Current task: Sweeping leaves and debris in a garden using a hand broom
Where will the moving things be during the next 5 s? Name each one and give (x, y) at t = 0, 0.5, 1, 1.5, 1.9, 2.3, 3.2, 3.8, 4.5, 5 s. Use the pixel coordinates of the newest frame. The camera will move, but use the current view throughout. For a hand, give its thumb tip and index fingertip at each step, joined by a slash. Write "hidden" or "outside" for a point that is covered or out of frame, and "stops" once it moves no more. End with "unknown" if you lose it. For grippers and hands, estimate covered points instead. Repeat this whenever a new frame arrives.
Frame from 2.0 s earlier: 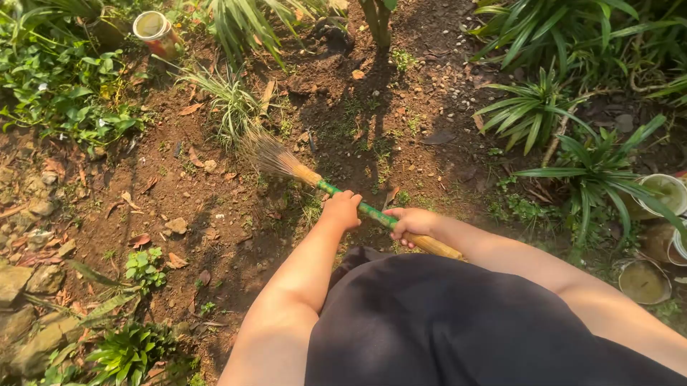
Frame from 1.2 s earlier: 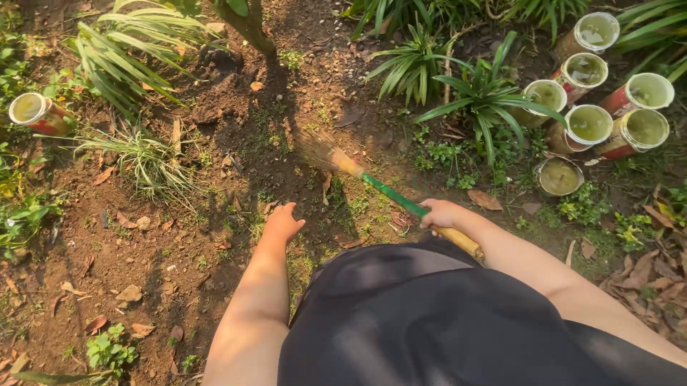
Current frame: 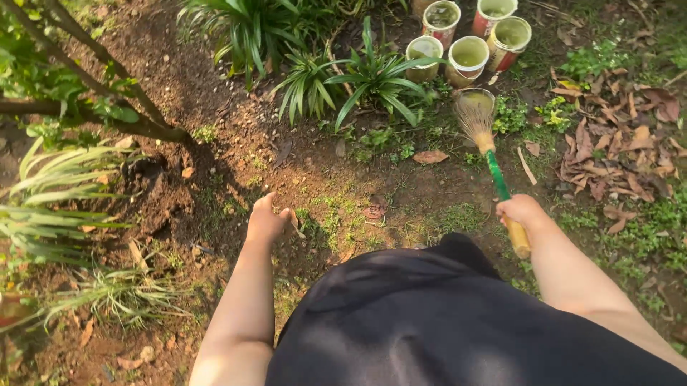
hand broom with green and yellow handle: (495, 172) (379, 220) (481, 252) (412, 245) (503, 235) (470, 256) (526, 276) (623, 248) (654, 231) (521, 204)
left hand: (287, 212)/(275, 195) (276, 225)/(269, 208) (267, 246)/(262, 228) (286, 241)/(280, 224) (329, 237)/(322, 220) (388, 237)/(379, 216) (400, 244)/(388, 220) (390, 233)/(376, 214) (367, 220)/(361, 194) (448, 150)/(433, 128)
right hand: (497, 214)/(499, 214) (398, 256)/(407, 243) (456, 299)/(467, 288) (433, 285)/(438, 272) (493, 300)/(511, 274) (496, 299)/(495, 273) (563, 323)/(552, 304) (629, 317)/(635, 290) (623, 267)/(638, 258) (551, 247)/(547, 224)

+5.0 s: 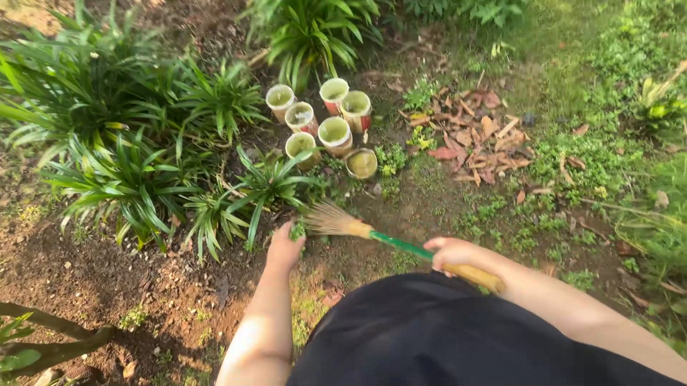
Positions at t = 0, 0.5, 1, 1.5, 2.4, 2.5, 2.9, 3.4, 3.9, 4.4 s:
hand broom with green and yellow handle: (397, 243) (497, 173) (474, 182) (544, 132) (561, 130) (534, 151) (546, 105) (512, 146) (501, 104) (477, 74)
pile of dry brown leaves: (474, 136) (474, 136) (474, 136) (474, 136) (474, 136) (474, 136) (474, 136) (474, 136) (474, 136) (492, 59)
left hand: (310, 237)/(293, 224) (354, 209)/(339, 199) (407, 173)/(391, 163) (421, 167)/(403, 158) (431, 173)/(413, 165) (431, 175)/(412, 167) (426, 183)/(408, 176) (436, 160)/(417, 153) (415, 131)/(396, 128) (371, 100)/(359, 94)
right hand: (434, 267)/(427, 246) (512, 209)/(513, 205) (508, 204)/(499, 186) (568, 176)/(566, 162) (595, 166)/(584, 152) (576, 174)/(562, 163) (553, 134)/(556, 134) (546, 166)/(539, 155) (531, 135)/(525, 124) (475, 108)/(499, 91)

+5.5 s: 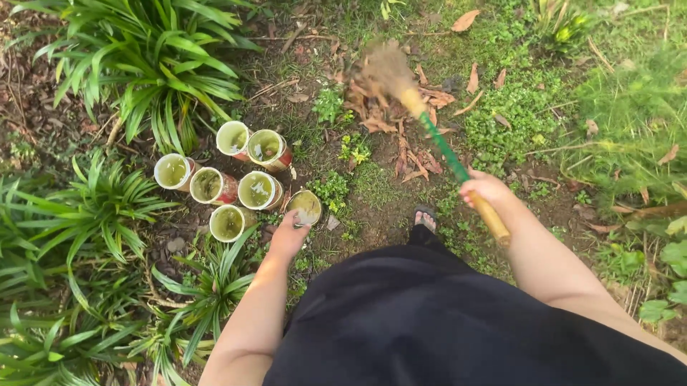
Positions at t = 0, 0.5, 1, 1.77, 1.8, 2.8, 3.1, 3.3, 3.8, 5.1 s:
hand broom with green and yellow handle: (439, 140) (443, 170) (473, 104) (491, 60) (502, 58) (478, 37) (489, 74) (449, 50) (481, 32) (437, 102)
pile of dry brown leaves: (397, 113) (395, 103) (392, 74) (421, 29) (423, 28) (401, 21) (402, 24) (390, 21) (366, 27) (328, 54)
left hand: (311, 226)/(296, 213) (292, 239)/(276, 228) (315, 213)/(298, 204) (373, 131)/(351, 121) (378, 129)/(355, 118) (370, 128)/(345, 122) (369, 140)/(343, 137) (365, 146)/(344, 145) (359, 134)/(336, 131) (437, 145)/(450, 132)
right hand: (461, 192)/(463, 172) (423, 180)/(425, 177) (486, 138)/(493, 144) (511, 81)/(524, 85) (525, 78)/(538, 82) (511, 73)/(504, 60) (475, 97)/(474, 100) (457, 71)/(461, 78) (514, 67)/(505, 61) (441, 66)/(431, 53)

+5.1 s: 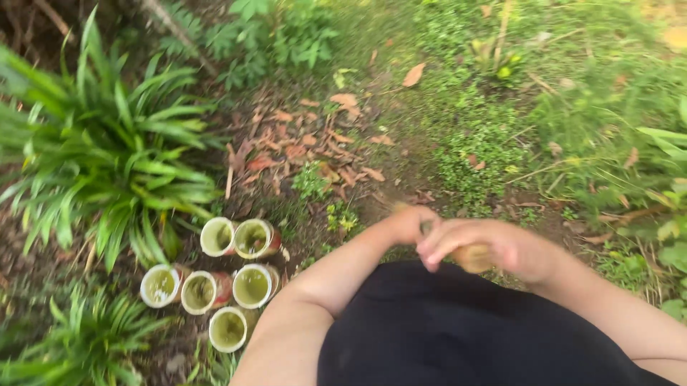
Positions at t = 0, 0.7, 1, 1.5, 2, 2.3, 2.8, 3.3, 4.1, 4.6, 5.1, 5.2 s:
hand broom with green and yellow handle: (427, 227) (513, 169) (509, 181) (450, 119) (421, 133) (376, 91) (404, 119) (397, 87) (427, 120) (465, 159) (419, 116) (435, 103)
pile of dry brown leaves: (301, 145) (301, 145) (301, 145) (301, 145) (301, 145) (278, 65) (280, 131) stops
left hand: (432, 245)/(442, 228) (501, 189)/(499, 182) (481, 201)/(482, 192) (438, 141)/(444, 141) (412, 160)/(412, 153) (390, 123)/(386, 121) (392, 152)/(396, 147) (401, 119)/(405, 112) (421, 144)/(426, 141) (452, 173)/(457, 169) (427, 141)/(428, 137) (446, 134)/(450, 125)
right hand: (436, 246)/(419, 225) (582, 177)/(586, 181) (510, 170)/(518, 170) (518, 132)/(520, 130) (420, 110)/(424, 109) (424, 91)/(426, 93) (382, 107)/(390, 104) (413, 81)/(424, 82) (489, 126)/(495, 125) (470, 153)/(468, 142) (491, 120)/(487, 127) (497, 106)/(493, 114)

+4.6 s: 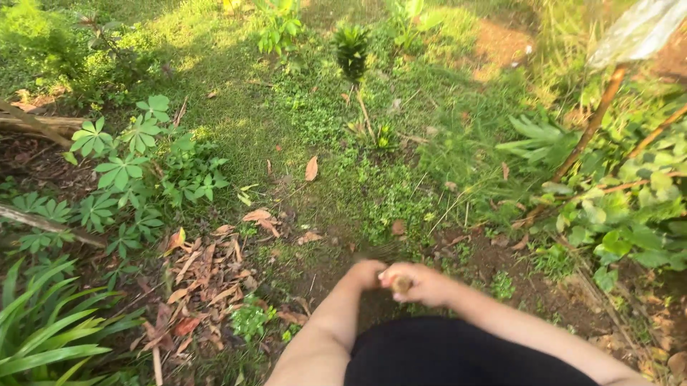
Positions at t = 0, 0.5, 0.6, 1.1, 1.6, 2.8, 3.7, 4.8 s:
hand broom with green and yellow handle: (391, 281) (331, 260) (340, 247) (321, 257) (325, 218) (331, 214) (327, 182) (291, 262)
left hand: (385, 285)/(388, 276) (350, 267)/(349, 260) (362, 257)/(363, 246) (341, 270)/(338, 265) (347, 240)/(349, 231) (285, 249)/(279, 220) (219, 309)/(205, 291) (244, 303)/(229, 283)
right hand: (393, 297)/(387, 286) (396, 260)/(396, 266) (395, 254)/(395, 261) (355, 255)/(356, 262) (337, 248)/(342, 259) (356, 260)/(358, 251) (330, 214)/(332, 220) (323, 297)/(324, 287)

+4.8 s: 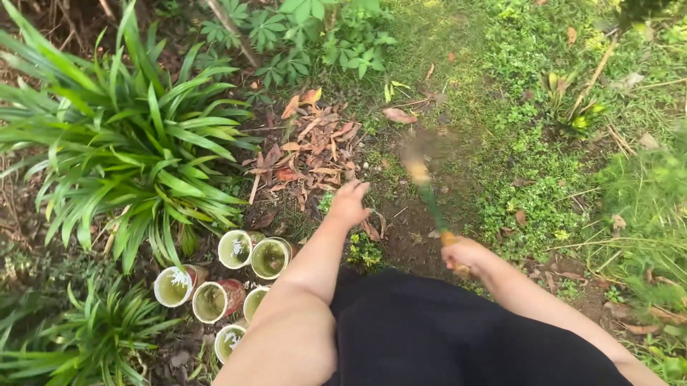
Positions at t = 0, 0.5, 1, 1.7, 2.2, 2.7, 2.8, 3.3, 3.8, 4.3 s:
hand broom with green and yellow handle: (432, 204) (430, 213) (422, 235) (517, 284) (427, 215) (492, 263) (474, 258) (551, 280) (591, 353) outside
left hand: (372, 213)/(369, 185) (440, 220)/(438, 212) (426, 246)/(425, 237) (503, 281)/(501, 275) (434, 227)/(433, 225) (484, 264)/(488, 258) (466, 266)/(466, 258) (542, 295)/(533, 281) (556, 348)/(559, 341) (647, 377)/(646, 371)
right hand: (445, 259)/(446, 246) (481, 265)/(454, 238) (467, 270)/(484, 273) (530, 307)/(532, 317) (535, 277)/(538, 290) (485, 288)/(496, 295) (481, 288)/(495, 294) (649, 378)/outside outside outside

